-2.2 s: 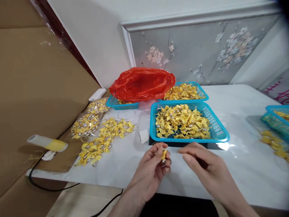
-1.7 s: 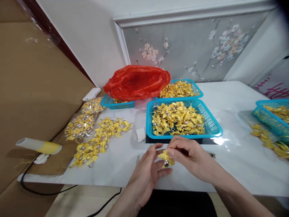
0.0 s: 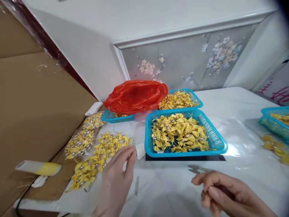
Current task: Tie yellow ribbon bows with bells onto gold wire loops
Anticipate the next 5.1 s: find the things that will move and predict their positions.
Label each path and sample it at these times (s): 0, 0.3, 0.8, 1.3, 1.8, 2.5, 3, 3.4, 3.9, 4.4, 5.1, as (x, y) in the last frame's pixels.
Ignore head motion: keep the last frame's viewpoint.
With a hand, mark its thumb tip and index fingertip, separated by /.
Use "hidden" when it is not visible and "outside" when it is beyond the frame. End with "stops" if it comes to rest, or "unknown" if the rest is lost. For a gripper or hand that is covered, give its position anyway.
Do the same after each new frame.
yellow ribbon bow with bell: hidden hidden (158, 131) (169, 137) (196, 189) outside (195, 216) (195, 213) (186, 203) (182, 202) (184, 198)
metal thread snips: hidden hidden (203, 166) (223, 173) stops
left hand: (135, 154)/(138, 150) (163, 131)/(161, 128) (166, 130)/(163, 126) (172, 129)/(171, 132) outside outside outside outside outside/(188, 204) outside/(182, 191) (178, 195)/(179, 194)

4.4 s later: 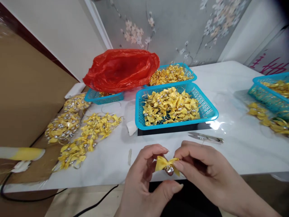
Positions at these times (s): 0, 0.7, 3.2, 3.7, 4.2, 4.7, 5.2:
yellow ribbon bow with bell: (168, 166) (169, 162) (159, 149) stops
small white pad: (131, 127) (131, 127) (127, 133) (129, 136) (122, 142) stops
needle with yellow thread: hidden hidden hidden hidden hidden (188, 149) (158, 171)
left hand: (179, 177)/(166, 155) (163, 160)/(164, 159) (124, 134)/(128, 135) (124, 143)/(130, 143) (123, 150)/(128, 148) (192, 187)/(192, 169) (139, 179)/(138, 183)
right hand: (173, 160)/(175, 171) (178, 170)/(173, 167) unknown

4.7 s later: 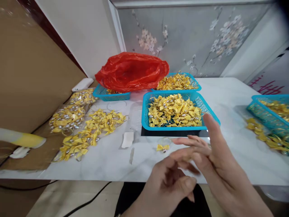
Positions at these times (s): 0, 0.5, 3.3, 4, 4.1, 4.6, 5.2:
yellow ribbon bow with bell: (163, 148) (163, 148) (163, 148) (211, 184) (216, 195) outside outside
needle with yellow thread: (195, 148) (163, 168) hidden hidden hidden outside outside
left hand: (198, 181)/(196, 168) (146, 172)/(145, 176) (158, 149)/(161, 144) (213, 188)/(206, 189) (216, 198)/(209, 201) outside outside
right hand: (198, 152)/(208, 115) (212, 143)/(207, 122) unknown

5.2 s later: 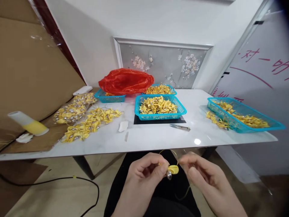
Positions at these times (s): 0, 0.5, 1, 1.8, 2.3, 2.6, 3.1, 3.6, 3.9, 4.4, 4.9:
yellow ribbon bow with bell: (172, 171) (172, 175) (173, 170) (151, 163) (150, 158) (151, 159) (161, 164) (163, 174) (166, 171) (169, 169) (168, 171)
needle with yellow thread: (183, 192) hidden hidden (171, 170) hidden hidden hidden hidden hidden (174, 181) (173, 181)
left hand: (169, 163)/(170, 171) (168, 169)/(166, 158) (171, 168)/(170, 169) (162, 167)/(154, 157) (159, 166)/(150, 155) (160, 165)/(151, 158) (161, 163)/(155, 159) (162, 169)/(161, 171) (169, 174)/(167, 166) (164, 168)/(171, 166) (165, 168)/(168, 170)
right hand: (180, 170)/(175, 170) (179, 167)/(180, 184) (177, 164)/(180, 180) (182, 166)/(174, 166) (174, 163)/(164, 175) (174, 162)/(160, 167) (177, 166)/(167, 171) (172, 169)/(168, 183) (174, 171)/(166, 176) (178, 172)/(169, 172) (177, 172)/(171, 176)

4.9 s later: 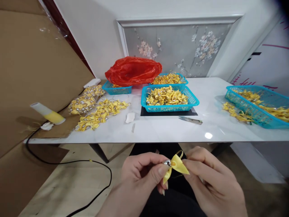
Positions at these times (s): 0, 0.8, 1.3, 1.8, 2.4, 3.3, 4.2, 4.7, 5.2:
yellow ribbon bow with bell: (174, 166) (175, 165) (174, 166) (174, 167) (175, 168) (176, 166) (168, 164) (151, 152) (152, 159)
needle with yellow thread: (179, 176) (178, 179) (178, 177) (178, 176) (178, 177) hidden hidden hidden (159, 200)
left hand: (171, 163)/(174, 165) (172, 162)/(175, 164) (170, 162)/(172, 166) (174, 165)/(170, 167) (174, 166)/(170, 169) (172, 167)/(176, 166) (173, 170)/(171, 169) (153, 153)/(152, 152) (155, 163)/(149, 156)
right hand: (184, 167)/(177, 171) (183, 169)/(174, 173) (182, 168)/(171, 170) (184, 168)/(177, 175) (182, 167)/(177, 177) (181, 172)/(185, 187) (182, 174)/(171, 176) unknown

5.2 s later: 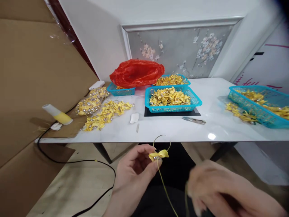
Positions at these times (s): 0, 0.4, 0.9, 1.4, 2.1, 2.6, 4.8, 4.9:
yellow ribbon bow with bell: (158, 156) (165, 160) (166, 161) (166, 161) (167, 161) (168, 161) (168, 162) (172, 164)
needle with yellow thread: (167, 192) (171, 175) (171, 173) (171, 173) (173, 171) (172, 170) hidden hidden
left hand: (161, 159)/(155, 152) (168, 166)/(162, 159) (166, 167)/(163, 159) (165, 169)/(164, 161) (164, 167)/(166, 163) (163, 166)/(167, 163) (164, 167)/(170, 163) (166, 169)/(173, 168)
right hand: (189, 179)/(179, 181) (181, 169)/(171, 170) (185, 169)/(174, 169) (183, 171)/(175, 168) (184, 169)/(175, 168) (181, 167)/(172, 170) unknown

